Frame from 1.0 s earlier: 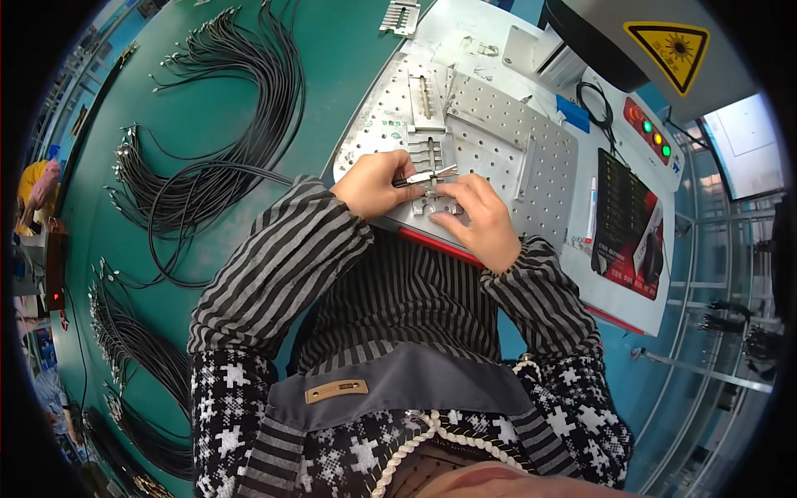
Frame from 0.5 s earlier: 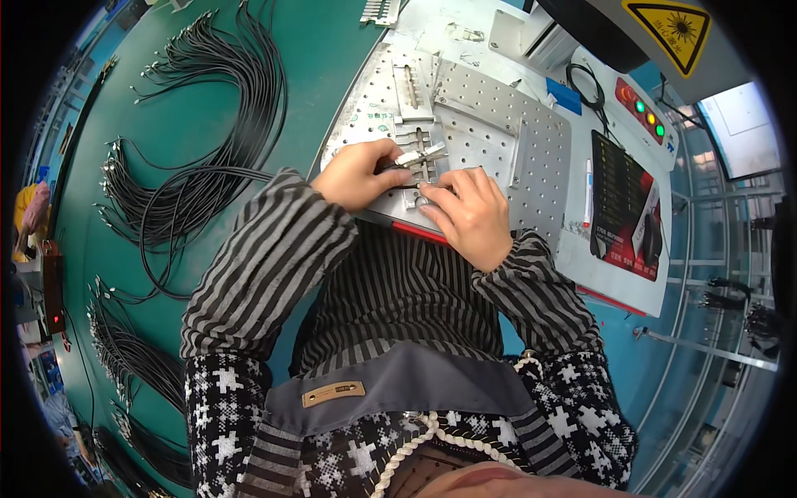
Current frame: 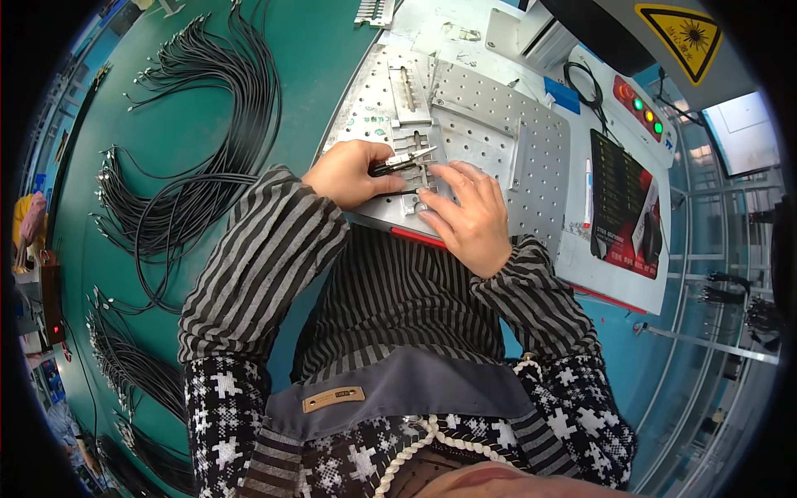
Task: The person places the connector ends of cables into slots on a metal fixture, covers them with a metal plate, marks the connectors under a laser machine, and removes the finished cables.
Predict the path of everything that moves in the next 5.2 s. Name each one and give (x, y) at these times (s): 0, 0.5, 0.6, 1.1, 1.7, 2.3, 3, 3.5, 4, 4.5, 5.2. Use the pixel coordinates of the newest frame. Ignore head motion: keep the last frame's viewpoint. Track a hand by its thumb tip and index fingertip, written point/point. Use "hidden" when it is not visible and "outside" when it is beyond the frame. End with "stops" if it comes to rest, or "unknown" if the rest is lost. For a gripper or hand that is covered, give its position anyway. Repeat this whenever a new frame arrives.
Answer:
bunch of black cables with metal connectors: (212, 177) (214, 176) (214, 176) (210, 176) (212, 170) (216, 166) (216, 166) (216, 165) (212, 161) stops
left hand: (390, 187)/(382, 180) (393, 186)/(383, 176) (390, 186)/(381, 176) (387, 178)/(377, 168) (395, 174)/(391, 159) (387, 170)/(389, 154) (394, 169)/(394, 159) (389, 168)/(382, 165) (377, 163)/(370, 156) (390, 150)/(382, 149) (383, 146)/(386, 141)
right hand: (429, 212)/(426, 195) (429, 215)/(427, 195) (429, 215)/(427, 196) (427, 210)/(421, 186) (428, 209)/(420, 181) (429, 205)/(424, 167) (431, 205)/(426, 174) (429, 206)/(428, 176) (428, 205)/(426, 176) (422, 196)/(421, 164) (415, 187)/(420, 152)

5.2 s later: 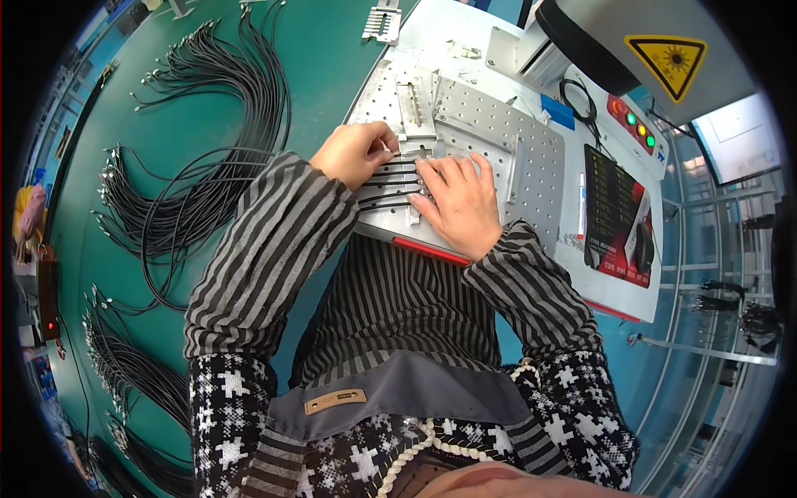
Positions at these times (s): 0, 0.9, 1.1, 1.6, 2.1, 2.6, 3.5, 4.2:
slotted metal cover plate: (415, 106) (420, 106) (414, 108) (433, 117) (423, 107) (423, 107) (407, 101) (440, 183)
left hand: (387, 160)/(391, 155) (414, 98)/(409, 94) (412, 79)/(397, 77) (441, 111)/(428, 103) (384, 178)/(394, 166) (392, 185)/(400, 175) (400, 73)/(389, 71) (418, 222)/(425, 212)
right hand: (417, 200)/(422, 166) (413, 196)/(422, 162) (417, 191)/(425, 152) (429, 186)/(434, 148) (445, 181)/(429, 151) (444, 190)/(425, 164) (418, 199)/(424, 162) (464, 223)/(474, 184)

